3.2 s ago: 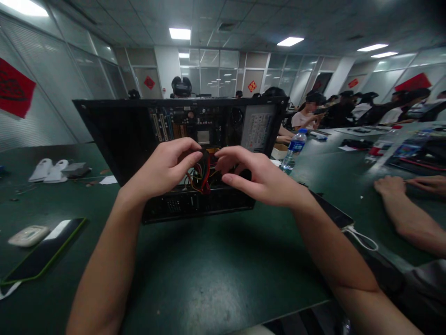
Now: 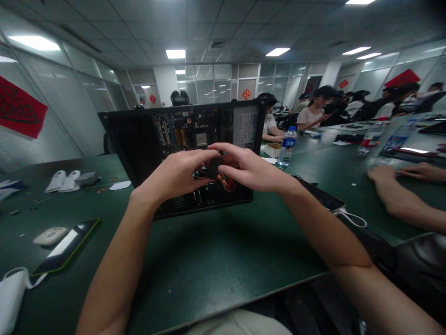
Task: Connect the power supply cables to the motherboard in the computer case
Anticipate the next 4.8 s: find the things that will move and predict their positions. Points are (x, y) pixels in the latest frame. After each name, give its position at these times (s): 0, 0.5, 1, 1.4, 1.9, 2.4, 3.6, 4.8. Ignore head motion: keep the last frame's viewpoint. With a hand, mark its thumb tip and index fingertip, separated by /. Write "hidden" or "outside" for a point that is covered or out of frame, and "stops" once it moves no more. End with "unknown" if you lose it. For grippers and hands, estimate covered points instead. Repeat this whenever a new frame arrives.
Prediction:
multicolored power cable bundle with black connector: (219, 173) (211, 171) (209, 172) (213, 175) (214, 175) (215, 176) (215, 176) (207, 174)
left hand: (209, 179)/(220, 157) (206, 177)/(213, 156) (207, 181)/(214, 159) (206, 180)/(212, 163) (211, 183)/(216, 165) (211, 181)/(215, 163) (209, 174)/(208, 173) (203, 165)/(204, 161)
right hand: (220, 170)/(205, 149) (212, 176)/(200, 152) (216, 175)/(201, 154) (228, 171)/(211, 170) (223, 182)/(212, 188) (220, 181)/(211, 181) (219, 176)/(212, 174) (210, 163)/(204, 162)

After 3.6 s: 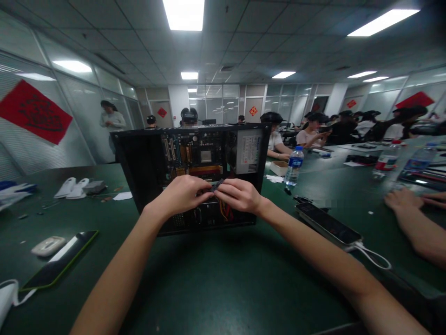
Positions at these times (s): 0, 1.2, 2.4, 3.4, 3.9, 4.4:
multicolored power cable bundle with black connector: (217, 196) (210, 192) (206, 192) stops
left hand: (212, 194)/(210, 192) (206, 183)/(207, 179) (200, 183)/(202, 181) stops
right hand: (221, 197)/(215, 194) (213, 181)/(208, 180) (218, 186)/(217, 184) (218, 189)/(216, 187) stops

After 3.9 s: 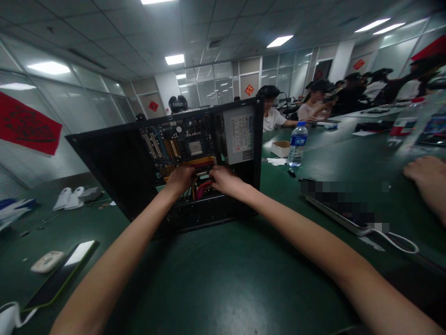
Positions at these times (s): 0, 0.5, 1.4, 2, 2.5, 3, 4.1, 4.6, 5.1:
right hand: (213, 183)/(211, 180) (210, 182)/(208, 180) (205, 177)/(204, 174) (203, 175)/(203, 173) (204, 175)/(203, 172) (204, 175)/(203, 172) (208, 175)/(206, 173) (210, 175)/(209, 175) unknown

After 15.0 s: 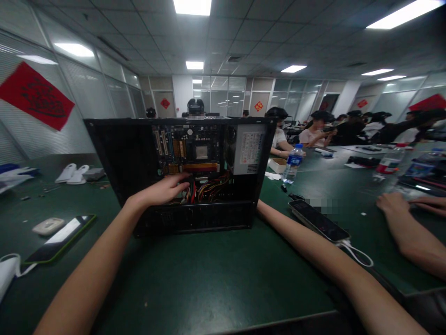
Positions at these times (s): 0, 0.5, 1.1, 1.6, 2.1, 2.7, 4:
multicolored power cable bundle with black connector: (199, 190) (199, 173) (225, 188) (216, 196) (216, 194) stops
left hand: (189, 183)/(192, 177) (197, 155)/(199, 155) (232, 190)/(232, 178) (212, 198)/(229, 175) (210, 194)/(225, 175) (213, 199)/(224, 179) (215, 198)/(222, 181)

